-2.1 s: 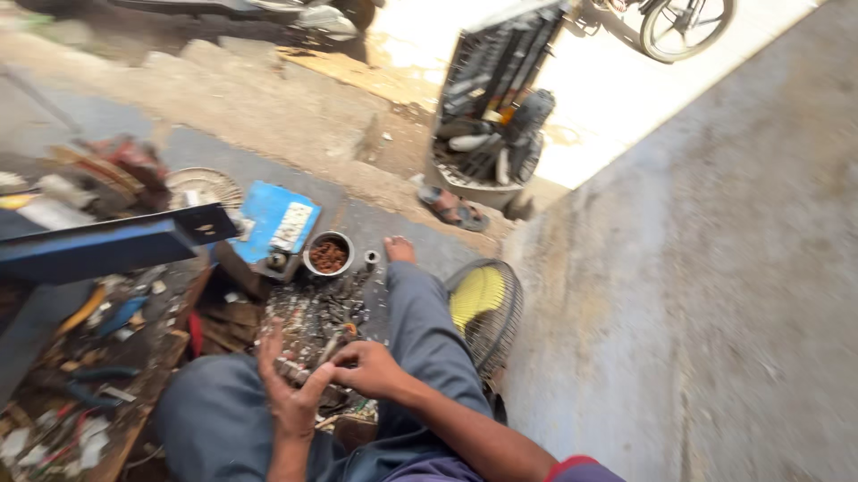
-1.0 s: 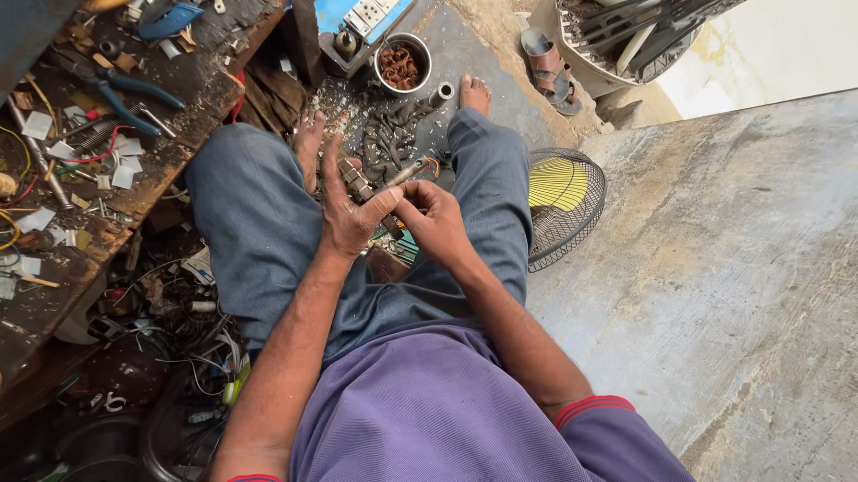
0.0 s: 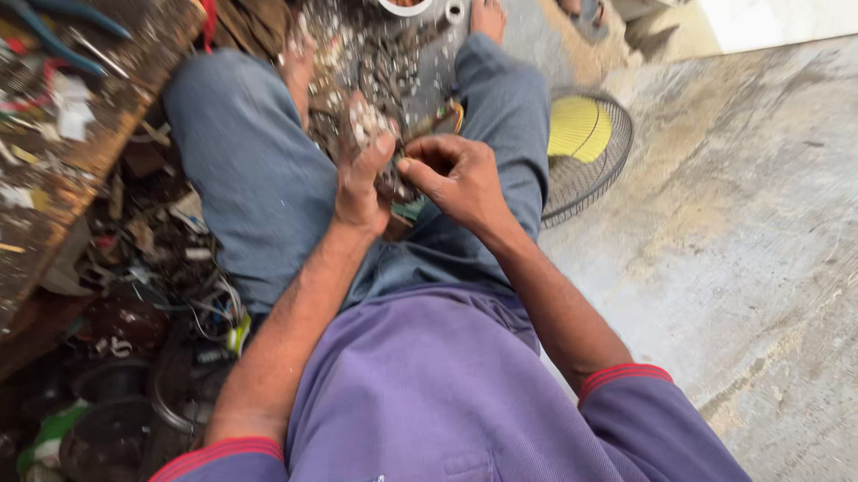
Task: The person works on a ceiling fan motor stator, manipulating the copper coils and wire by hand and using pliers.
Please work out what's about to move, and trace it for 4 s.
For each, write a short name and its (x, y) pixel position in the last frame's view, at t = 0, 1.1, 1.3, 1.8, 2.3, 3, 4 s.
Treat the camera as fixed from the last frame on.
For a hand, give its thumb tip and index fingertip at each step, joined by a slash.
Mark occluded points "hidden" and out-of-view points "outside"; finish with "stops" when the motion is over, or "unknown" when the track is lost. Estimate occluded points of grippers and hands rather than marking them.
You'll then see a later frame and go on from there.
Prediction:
round slotted metal fan stator with shaft: (377, 151) (375, 141) (379, 141) (375, 135) (371, 143) (368, 144) (406, 144)
bundle of green and orange lead wires: hidden (465, 119) (468, 127) (417, 155) (410, 168) (408, 177) (152, 333)
left hand: (382, 146)/(365, 94) (393, 147)/(357, 76) (386, 155)/(355, 78) (373, 144)/(359, 81) (374, 147)/(359, 80) (375, 147)/(360, 76) (356, 82)/(352, 65)
right hand: (409, 165)/(412, 157) (407, 175)/(404, 158) (417, 169)/(407, 158) (414, 166)/(410, 155) (400, 177)/(408, 167) (407, 190)/(423, 186) (207, 380)/(177, 339)

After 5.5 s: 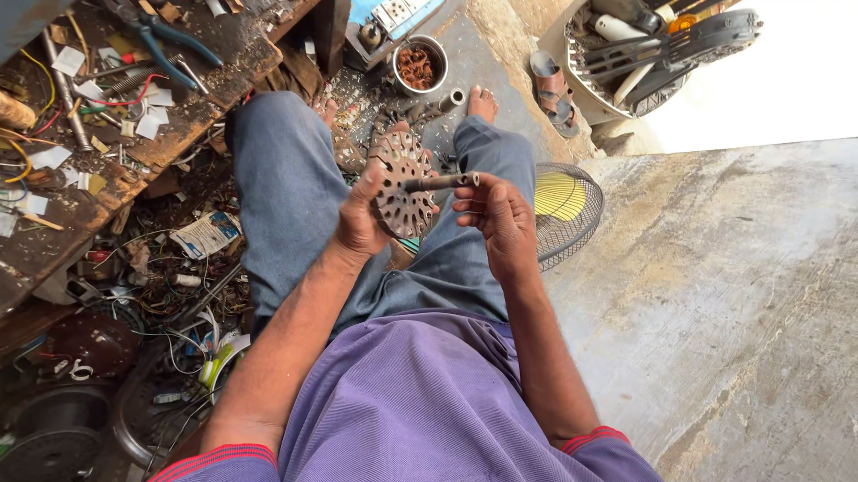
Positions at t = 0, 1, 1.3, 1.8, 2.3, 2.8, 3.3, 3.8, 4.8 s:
round slotted metal fan stator with shaft: (401, 185) (424, 177) (421, 182) (433, 184) (416, 186) (404, 175) (407, 179) stops
left hand: (372, 168)/(402, 129) (401, 163)/(393, 148) (401, 162)/(397, 138) (415, 168)/(388, 145) (427, 224)/(420, 145) (423, 211)/(401, 126) (416, 212)/(407, 133) (416, 212)/(407, 132) (419, 209)/(418, 137)
right hand: (498, 190)/(473, 178) (451, 186)/(441, 177) (448, 188)/(433, 165) (457, 175)/(440, 154) (439, 175)/(430, 157) (432, 161)/(419, 159) (437, 172)/(426, 159) (443, 174)/(431, 171) (442, 176)/(438, 160)

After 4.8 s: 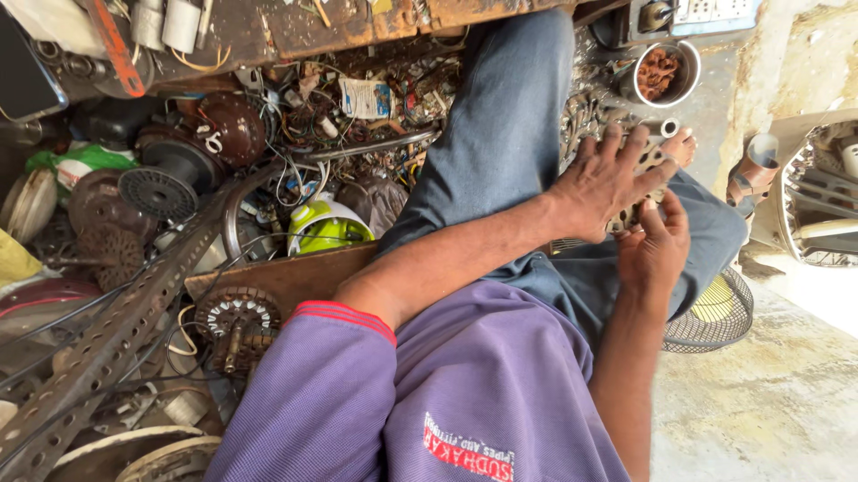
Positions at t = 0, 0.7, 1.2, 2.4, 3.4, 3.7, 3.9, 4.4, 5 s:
round slotted metal fan stator with shaft: (625, 185) (603, 185) (604, 186) (593, 189) (594, 192) (596, 198) stops
left hand: (604, 218)/(678, 158) (595, 235)/(648, 147) (602, 237)/(649, 144) (583, 239)/(656, 160) (574, 245)/(656, 186) (574, 248)/(654, 182) (571, 248)/(652, 192) (582, 246)/(657, 174) (577, 252)/(657, 192)
right hand: (650, 205)/(655, 188) (620, 214)/(620, 214) (629, 218)/(625, 200) (619, 213)/(628, 189) (645, 201)/(625, 182) (640, 195)/(642, 174) (633, 194)/(636, 180) (638, 199)/(647, 179) (635, 195)/(639, 181)

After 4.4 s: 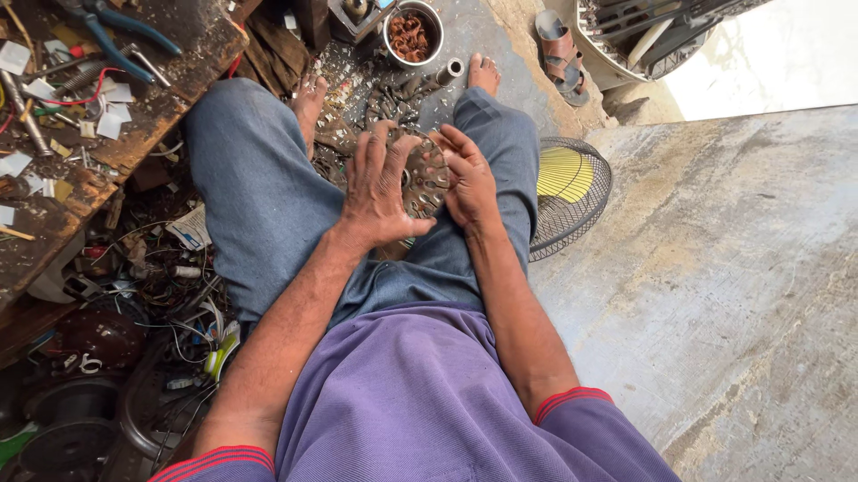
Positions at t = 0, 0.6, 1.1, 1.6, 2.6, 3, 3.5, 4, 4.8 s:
round slotted metal fan stator with shaft: (405, 177) (411, 179) (392, 173) (393, 174) (417, 164) (427, 162) (396, 171) (394, 166) (400, 155)
left hand: (429, 223)/(416, 137) (429, 232)/(433, 146) (420, 210)/(400, 121) (421, 217)/(405, 125) (436, 205)/(407, 120) (443, 218)/(445, 140) (422, 209)/(412, 127) (425, 204)/(414, 150) (434, 200)/(415, 150)
right hand: (446, 150)/(441, 129) (442, 148)/(437, 135) (446, 158)/(425, 153) (433, 168)/(433, 169) (449, 170)/(431, 157) (468, 153)/(449, 151) (418, 173)/(414, 156) (434, 154)/(418, 147) (432, 157)/(436, 138)

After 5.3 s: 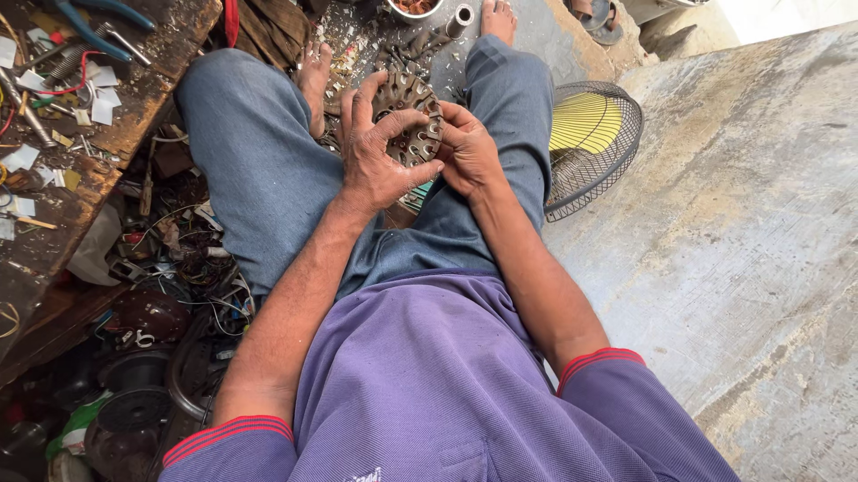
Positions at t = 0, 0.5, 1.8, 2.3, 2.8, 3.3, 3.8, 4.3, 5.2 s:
round slotted metal fan stator with shaft: (398, 119) (395, 122) (408, 130) (414, 142) (412, 134) (401, 129) (405, 126) (398, 124) (414, 131)
left hand: (438, 170)/(424, 124) (436, 165)/(403, 93) (444, 179)/(409, 96) (439, 189)/(441, 122) (443, 177)/(425, 114) (438, 168)/(411, 110) (439, 170)/(422, 119) (439, 164)/(395, 102) (448, 172)/(450, 121)
right hand: (434, 121)/(432, 105) (558, 61)/(569, 42) (443, 136)/(434, 108) (464, 114)/(442, 110) (445, 117)/(437, 101) (544, 75)/(576, 35) (443, 119)/(439, 99) (525, 78)/(530, 46) (450, 141)/(455, 115)

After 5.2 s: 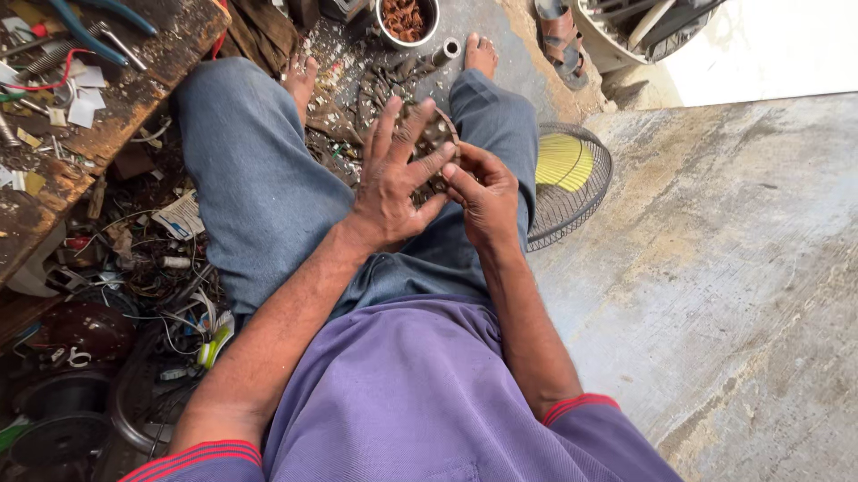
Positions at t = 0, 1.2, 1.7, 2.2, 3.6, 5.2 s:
round slotted metal fan stator with shaft: (416, 155) (426, 154) (423, 160) (426, 164) (434, 170) (421, 164)
left hand: (447, 197)/(454, 149) (439, 206)/(441, 132) (443, 206)/(454, 131) (438, 214)/(436, 119) (445, 215)/(432, 120) (450, 210)/(424, 116)
right hand: (449, 167)/(454, 143) (475, 142)/(449, 119) (456, 133)/(440, 116) (488, 118)/(483, 124) (533, 97)/(551, 85) (492, 131)/(482, 132)

